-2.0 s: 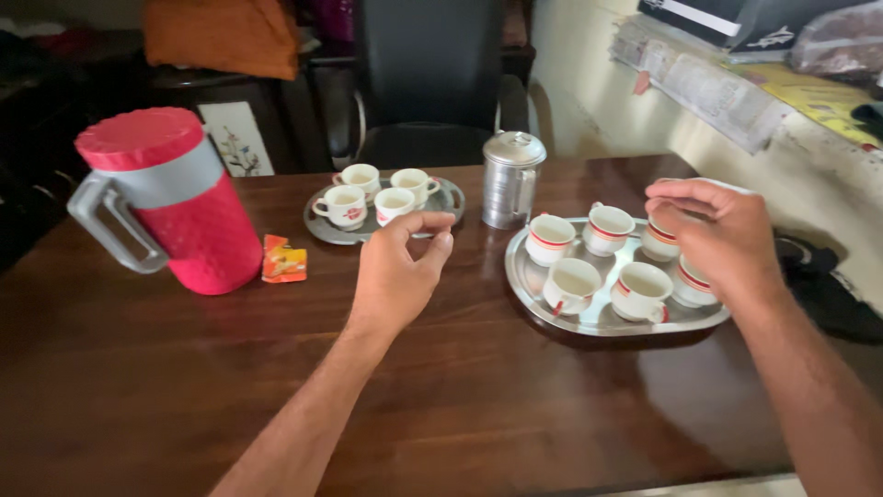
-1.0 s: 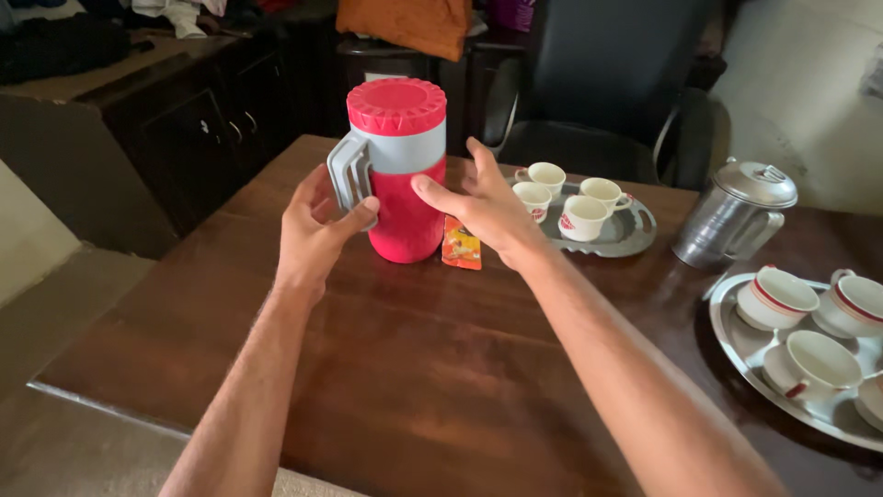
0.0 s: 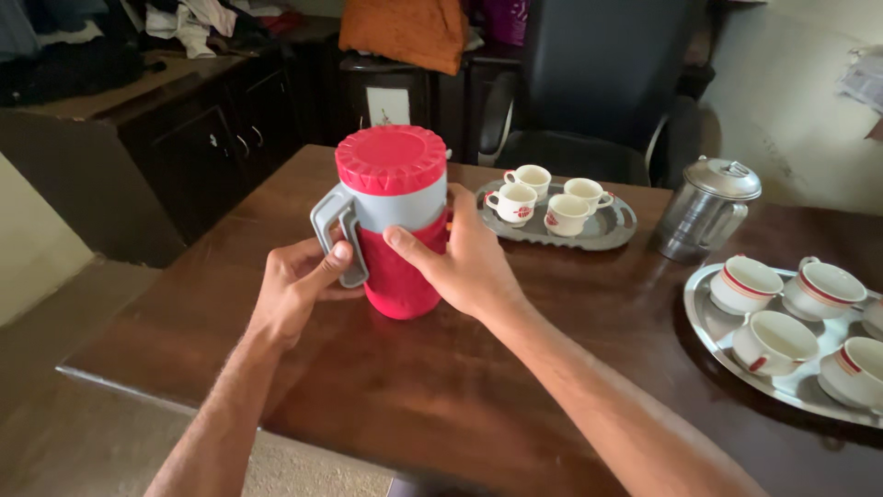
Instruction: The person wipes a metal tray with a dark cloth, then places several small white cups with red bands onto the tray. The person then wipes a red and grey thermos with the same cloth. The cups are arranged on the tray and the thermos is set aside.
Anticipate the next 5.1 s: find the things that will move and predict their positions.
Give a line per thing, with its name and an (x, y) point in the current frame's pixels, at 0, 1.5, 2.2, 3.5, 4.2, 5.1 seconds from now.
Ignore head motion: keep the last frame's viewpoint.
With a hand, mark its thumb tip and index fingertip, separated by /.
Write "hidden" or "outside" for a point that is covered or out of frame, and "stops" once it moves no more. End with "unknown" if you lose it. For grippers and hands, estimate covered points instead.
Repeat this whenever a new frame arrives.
red and grey thermos jug: (396, 224) (656, 274) (656, 274) (656, 274) (656, 274) (635, 247)
dark cloth: outside outside outside outside (704, 193) (720, 175)
left hand: (343, 246)/(358, 246) (608, 280)/(584, 207) outside outside (581, 124)/(590, 166) (562, 219)/(579, 208)
right hand: (390, 235)/(434, 188) (720, 294)/(764, 257) outside outside (685, 198)/(695, 164) (677, 286)/(742, 239)

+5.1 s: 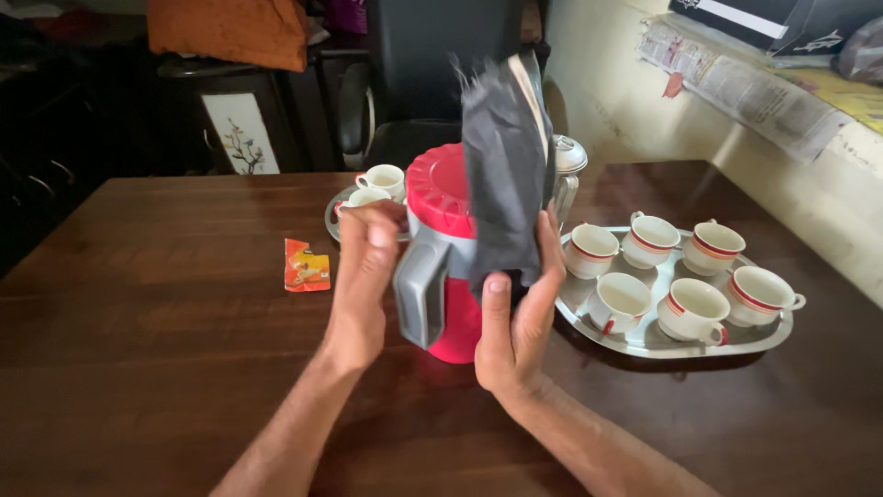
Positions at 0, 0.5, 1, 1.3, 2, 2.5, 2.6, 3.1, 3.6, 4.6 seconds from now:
red and grey thermos jug: (448, 255) (447, 251) (426, 259) (423, 257) (421, 253) (431, 249) stops
dark cloth: (505, 173) (511, 189) (500, 237) (475, 293) (480, 266) (428, 253) (420, 251) (386, 243) (381, 252) hidden
small grey oval tray with four cups: (366, 210) (366, 210) (366, 210) (366, 210) (366, 210) (366, 210) (366, 210) (363, 212) (309, 225) (269, 248)
orange snack wrapper: (306, 268) (306, 268) (306, 268) (306, 268) (306, 268) (306, 268) (306, 268) (306, 268) (306, 268) (290, 294)
left hand: (378, 234)/(398, 215) (409, 268)/(404, 211) (433, 323)/(410, 243) (430, 314)/(407, 238) (338, 232)/(371, 223) (318, 186)/(322, 180) (328, 199)/(334, 193) (304, 220)/(305, 194) (242, 248)/(249, 226) (304, 327)/(299, 314)
right hand: (500, 281)/(545, 224) (523, 248)/(531, 212) (504, 255)/(496, 213) (496, 253)/(461, 239) (510, 238)/(471, 217) (488, 224)/(471, 223) (482, 220)/(466, 217) (461, 221)/(446, 222) (451, 214)/(438, 214) (451, 217)/(439, 210)

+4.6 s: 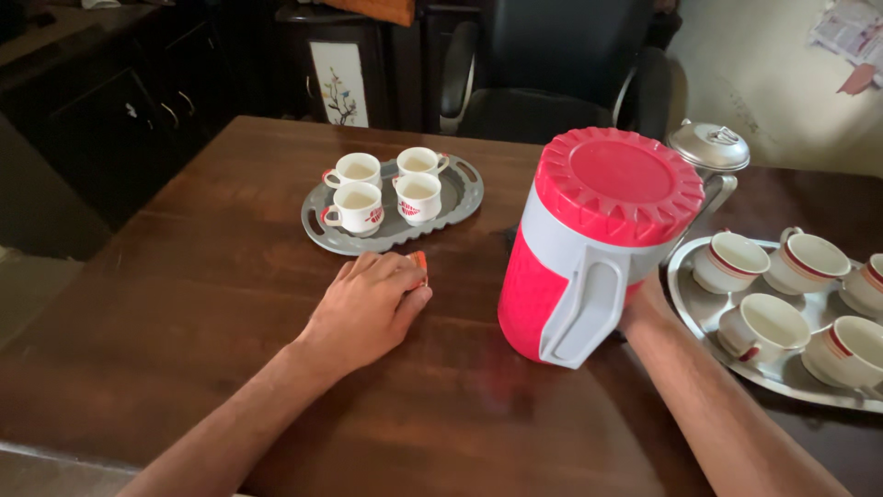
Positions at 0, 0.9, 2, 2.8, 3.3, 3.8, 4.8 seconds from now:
red and grey thermos jug: (593, 244) (583, 247) (575, 245) (572, 248) (579, 254) (568, 255) (571, 274)
dark cloth: hidden (660, 249) (600, 310) (596, 308) (605, 313) (673, 151) (605, 172)
orange snack wrapper: (417, 262) (382, 302) stops
left hand: (423, 297)/(418, 283) (599, 345)/(528, 184) (599, 378)/(520, 202) (600, 375)/(507, 206) (601, 378)/(509, 209) (593, 384)/(513, 210) (594, 383)/(533, 207)
right hand: (593, 204)/(576, 193) (707, 234)/(690, 216) (623, 248)/(600, 220) (634, 245)/(590, 226) (646, 244)/(592, 228) (660, 254)/(698, 169) (662, 211)/(647, 127)

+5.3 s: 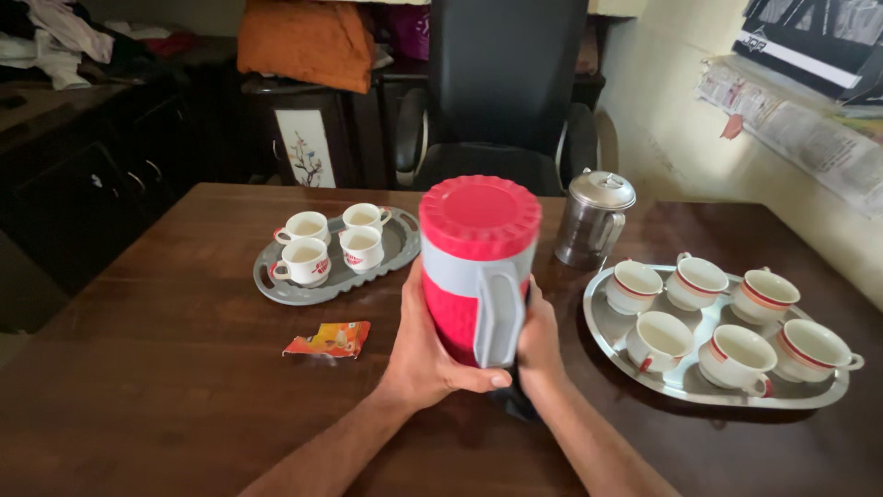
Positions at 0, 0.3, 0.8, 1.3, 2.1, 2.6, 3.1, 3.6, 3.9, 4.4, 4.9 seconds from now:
dark cloth: (513, 398) (520, 384) (573, 290) (532, 385) (552, 391) (536, 294) (530, 288) (545, 268) (528, 271) (540, 281) (534, 271)
left hand: (505, 381)/(429, 247) (466, 316)/(431, 256) (471, 320)/(430, 256) (483, 328)/(444, 254) (485, 331)/(444, 254) (499, 337)/(428, 258) (500, 341)/(403, 239) (499, 335)/(412, 234) (501, 333)/(410, 235) (493, 323)/(420, 250) (491, 315)/(441, 246)
right hand: (508, 291)/(504, 271) (535, 274)/(524, 271) (681, 213)/(633, 234) (529, 259)/(512, 250) (527, 269)/(508, 275) (579, 275)/(537, 253) (544, 272)/(552, 243) (533, 291)/(536, 277) (521, 286)/(524, 252) (534, 259)/(541, 232) (475, 331)/(464, 290)

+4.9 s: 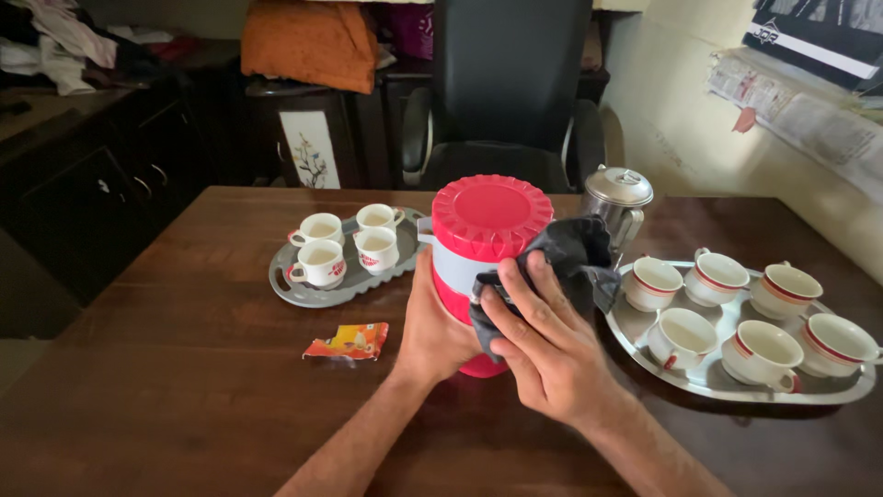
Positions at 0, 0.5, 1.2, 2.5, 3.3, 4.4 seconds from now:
red and grey thermos jug: (483, 266) (477, 267) (488, 271) (477, 283) (472, 288) (498, 275)
dark cloth: (559, 269) (506, 257) (542, 218) (458, 201) (432, 208) (478, 140)
left hand: (513, 313)/(458, 243) (520, 330)/(465, 245) (523, 333)/(467, 246) stops
right hand: (497, 330)/(488, 289) (471, 279)/(502, 194) (517, 209)/(532, 184) (473, 220)/(466, 185) (445, 239)/(461, 182) (543, 17)/(536, 23)

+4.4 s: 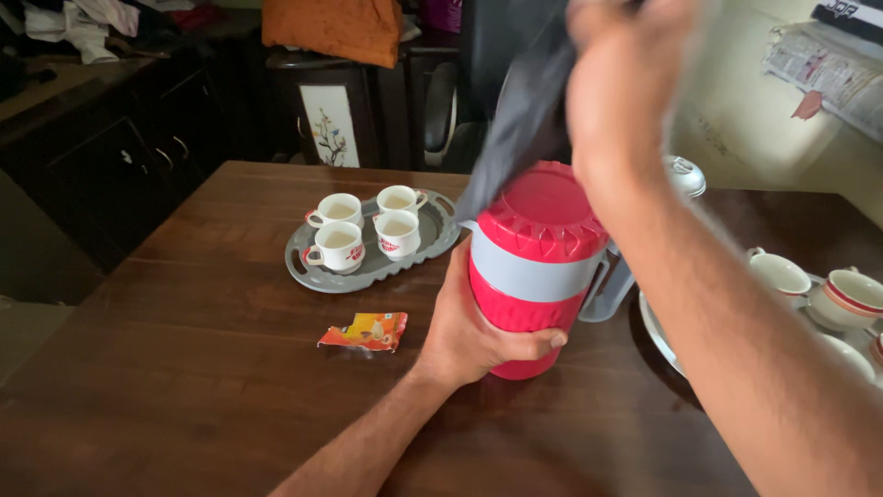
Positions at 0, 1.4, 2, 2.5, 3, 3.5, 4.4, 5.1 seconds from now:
red and grey thermos jug: (534, 269) (534, 271) (522, 267) (493, 257) (486, 260) (479, 257) (489, 247) (515, 212)
dark cloth: (521, 117) (568, 189) (568, 175) (555, 233) (543, 225) (531, 286) (550, 286) (556, 313)
left hand: (558, 341)/(500, 229) (527, 331)/(475, 231) (507, 319)/(470, 222) (483, 250)/(472, 219) (502, 283)/(473, 210) (485, 271)/(462, 216) (501, 262)/(463, 206) (546, 251)/(478, 181)
right hand: outside (599, 162)/(573, 153) (590, 218)/(589, 161) (562, 235)/(545, 228) (549, 235)/(559, 187) (539, 293)/(542, 254) (551, 266)/(524, 249) (557, 292)/(519, 280)

